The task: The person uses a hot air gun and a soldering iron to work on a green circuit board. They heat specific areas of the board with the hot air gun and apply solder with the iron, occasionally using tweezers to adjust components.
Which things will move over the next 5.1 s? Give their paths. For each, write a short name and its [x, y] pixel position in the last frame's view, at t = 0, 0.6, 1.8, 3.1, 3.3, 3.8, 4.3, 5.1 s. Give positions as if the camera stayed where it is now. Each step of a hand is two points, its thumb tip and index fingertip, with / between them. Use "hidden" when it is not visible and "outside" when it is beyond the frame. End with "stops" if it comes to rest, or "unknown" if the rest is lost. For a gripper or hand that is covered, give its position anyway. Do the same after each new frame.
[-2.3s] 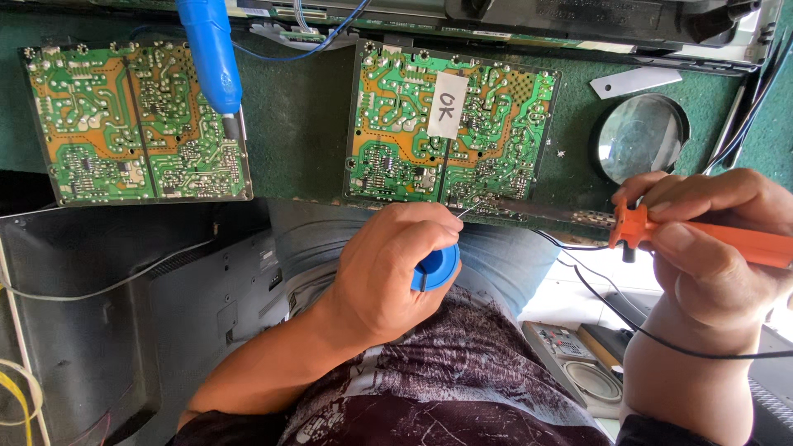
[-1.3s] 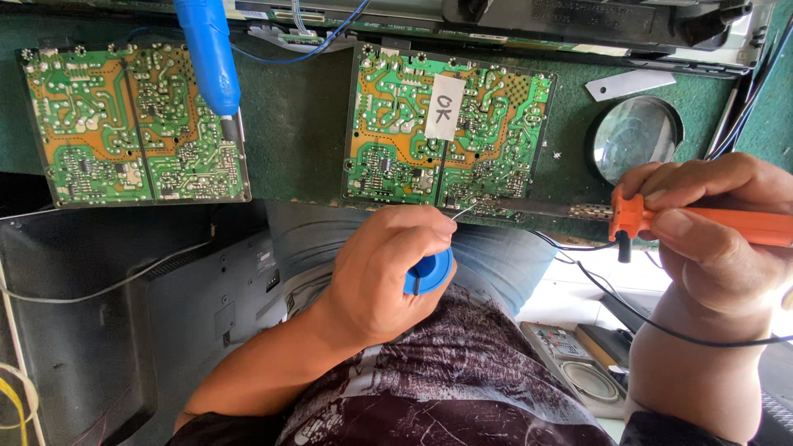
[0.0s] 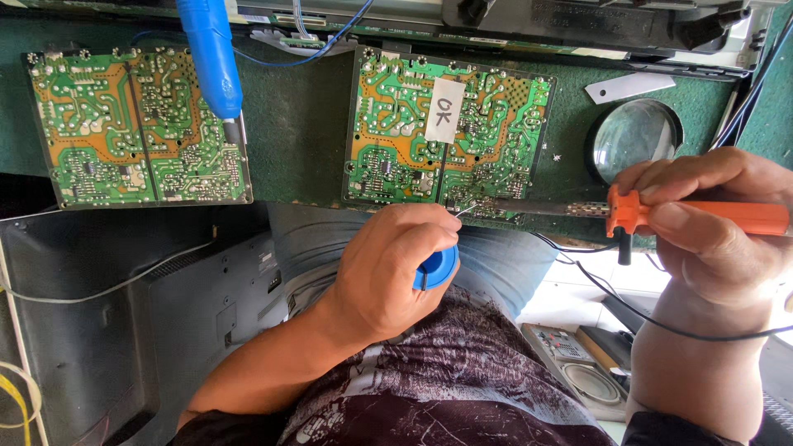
orange soldering iron: [628, 212] [627, 206] [625, 205] [624, 206] [625, 207] [628, 210] [618, 223] [612, 228]
blue solder wire spool: [434, 265] [435, 265] [352, 216] [304, 133] [296, 154] stops
left hand: [458, 257]/[446, 242] [459, 257]/[449, 243] [405, 205]/[361, 202] [342, 184]/[361, 167] [426, 242]/[423, 250] [445, 247]/[463, 231] [435, 234]/[454, 237] [428, 244]/[444, 243]
right hand: [664, 220]/[667, 202] [663, 211]/[661, 195] [655, 212]/[662, 194] [654, 212]/[659, 193] [657, 213]/[660, 195] [660, 222]/[667, 201] [647, 241]/[652, 216] [646, 246]/[650, 229]

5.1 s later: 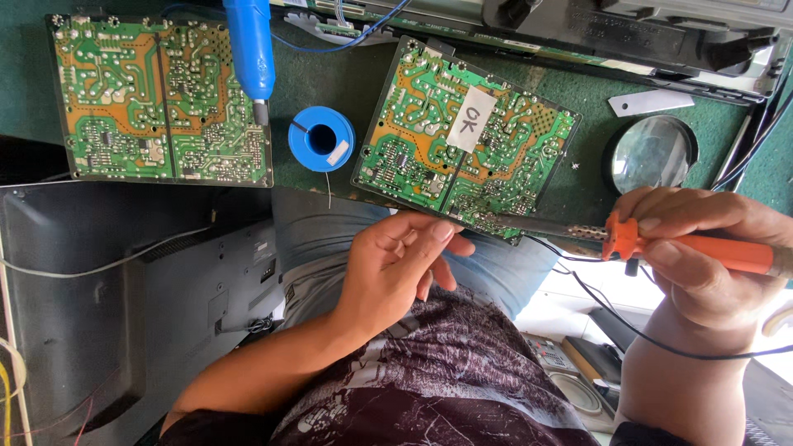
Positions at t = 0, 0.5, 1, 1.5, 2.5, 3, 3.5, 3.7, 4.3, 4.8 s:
orange soldering iron: [624, 237] [622, 235] [624, 229] [621, 234] [621, 231] [621, 229] [621, 231] [620, 232] [616, 244] [613, 249]
blue solder wire spool: [321, 139] [321, 139] [321, 139] [310, 238] [420, 269] [429, 265] [434, 264] [434, 262] [442, 263] [446, 263]
left hand: [444, 240]/[459, 240] [291, 184]/[280, 134] [314, 177]/[326, 114] [339, 260]/[285, 190] [457, 265]/[439, 243] [461, 257]/[445, 238] [462, 266]/[456, 244] [463, 263]/[454, 244] [455, 256]/[454, 235] [456, 254]/[459, 238]
right hand: [658, 255]/[662, 240] [651, 254]/[659, 234] [650, 243]/[650, 223] [647, 249]/[654, 229] [649, 248]/[658, 226] [652, 245]/[657, 224] [651, 247]/[657, 225] [649, 249]/[656, 230] [644, 264]/[652, 246] [635, 272]/[648, 254]

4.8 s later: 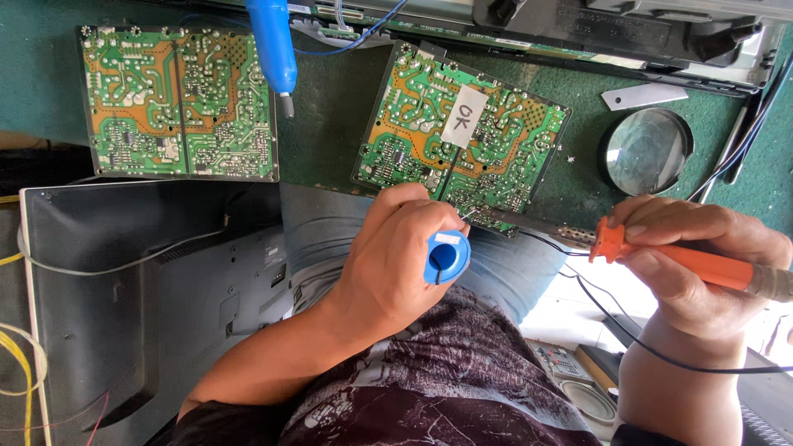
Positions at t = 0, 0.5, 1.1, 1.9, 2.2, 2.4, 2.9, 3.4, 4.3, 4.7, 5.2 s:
orange soldering iron: [610, 240] [609, 238] [611, 237] [611, 235] [611, 234] [619, 226] [623, 219] [617, 216] [612, 222] stops
blue solder wire spool: [446, 256] [449, 256] [348, 200] [318, 114] [307, 114] stops
blue and yellow desoldering pump: [273, 40] [273, 40] [273, 40] [273, 40] [273, 40] [273, 40] outside outside [377, 334] [423, 318] [445, 314]
left hand: [455, 247]/[455, 229] [458, 247]/[459, 229] [405, 191]/[354, 172] [322, 141]/[354, 118] [424, 227]/[404, 157] [444, 210]/[423, 175] outside outside outside/[388, 249] outside/[431, 231] [432, 445]/[452, 226]
right hand: [632, 263]/[644, 245] [636, 260]/[643, 241] [636, 257]/[642, 237] [640, 254]/[643, 235] [637, 251]/[641, 230] [646, 245]/[651, 225] [647, 231]/[650, 214] [638, 222]/[643, 208] [631, 228]/[632, 215] [632, 233]/[638, 221] [628, 231]/[633, 222]

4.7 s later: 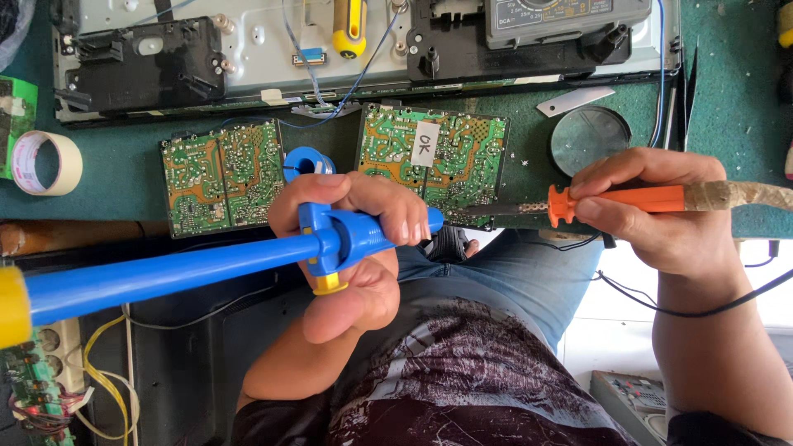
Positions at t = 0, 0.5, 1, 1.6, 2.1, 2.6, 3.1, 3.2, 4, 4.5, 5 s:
orange soldering iron: [564, 206] [561, 206] [559, 206] [560, 205] [616, 195] [755, 269] [556, 329] [666, 309] [486, 247] [585, 292] [563, 282]
blue and yellow desoldering pump: [322, 243] [335, 239] [342, 237] [347, 239] [378, 261] [395, 277] [520, 354] [480, 319] [236, 241] [317, 258] [330, 228]
left hand: [317, 347]/[337, 203] [344, 326]/[352, 199] [351, 336]/[359, 197] [382, 275]/[361, 199] [398, 335]/[392, 228] [417, 344]/[419, 264] [536, 427]/[516, 330] [498, 390]/[480, 309] [169, 294]/[231, 219] [381, 268]/[335, 246] [387, 224]/[342, 212]
right hand: [579, 210]/[583, 199] [577, 209]/[580, 201] [576, 207]/[579, 199] [575, 205]/[580, 197] [641, 196]/[642, 180] [741, 337]/[760, 285] [597, 406]/[593, 365] [706, 381]/[689, 323] [450, 303]/[488, 295] [586, 331]/[596, 318] [568, 319]/[580, 292]

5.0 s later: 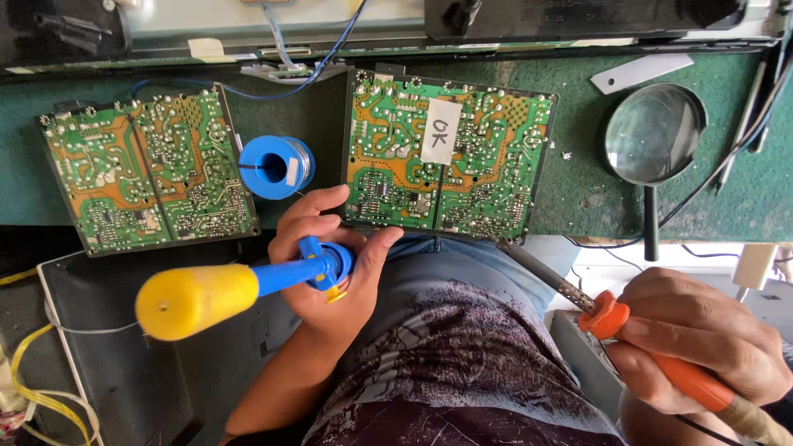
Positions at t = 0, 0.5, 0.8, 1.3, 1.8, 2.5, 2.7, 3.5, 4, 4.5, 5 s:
orange soldering iron: [607, 317] [601, 306] [602, 305] [604, 305] [646, 311] [625, 309] [649, 304] [640, 305] [580, 304] [637, 258] [651, 248]
blue solder wire spool: [276, 167] [276, 167] [276, 167] [276, 167] [276, 167] [276, 167] [276, 167] [353, 307] [456, 328] [426, 296] [415, 275]
blue and yellow desoldering pump: [318, 266] [318, 267] [320, 267] [321, 266] [316, 266] [319, 269] [300, 292] [236, 306] [379, 301] [365, 294] [354, 276]
left hand: [389, 239]/[330, 230] [389, 239]/[328, 229] [389, 240]/[328, 228] [390, 242]/[330, 228] [387, 239]/[327, 228] [389, 245]/[329, 232] [359, 261]/[312, 256] [374, 321]/[289, 253] [469, 392]/[440, 290] [455, 339]/[410, 276] [451, 320]/[370, 261]
right hand: [612, 362]/[630, 334] [612, 346]/[627, 321] [614, 343]/[628, 319] [616, 340]/[622, 319] [667, 352]/[664, 328] [642, 349]/[658, 329] [672, 342]/[678, 320] [607, 367]/[634, 334] [516, 359]/[588, 377] [547, 304]/[625, 319] [580, 304]/[623, 287]

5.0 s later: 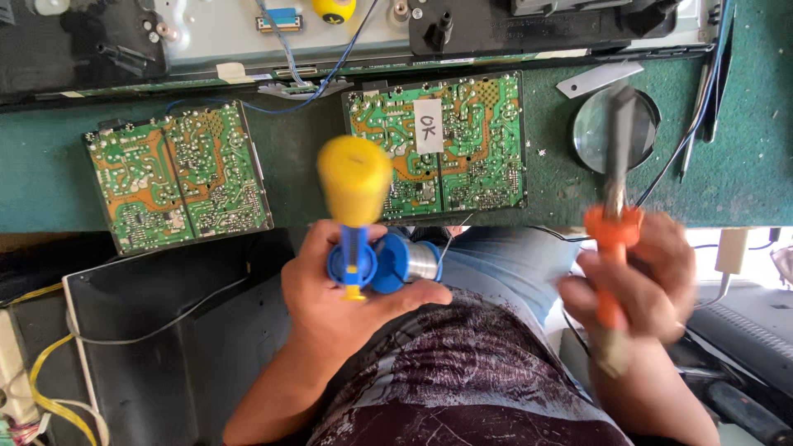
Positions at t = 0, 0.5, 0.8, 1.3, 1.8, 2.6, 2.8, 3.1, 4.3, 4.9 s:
orange soldering iron: [613, 227] [579, 300] [570, 291] stops
blue solder wire spool: [408, 261] [434, 248] [437, 249] [438, 250] [438, 250] [437, 253] [438, 253] [438, 252] [301, 171] [301, 171]
blue and yellow desoldering pump: [353, 263] [386, 250] [387, 251] [392, 251] [399, 248] [400, 251] [400, 250] [403, 249] [234, 201] [284, 240]
left hand: [441, 301]/[367, 250] [467, 285]/[395, 230] [469, 286]/[397, 229] [471, 283]/[399, 227] [477, 280]/[401, 225] [477, 283]/[402, 225] [477, 280]/[401, 224] [480, 279]/[404, 223] [309, 228]/[232, 169] [224, 412]/[330, 176]
right hand: [557, 282]/[594, 264] [588, 329]/[593, 318] [581, 320]/[588, 309] [578, 319]/[584, 305] [582, 320]/[588, 307] [583, 314]/[586, 302] [581, 319]/[587, 306] [576, 322]/[583, 308] [573, 323]/[579, 306] [580, 316]/[586, 306]

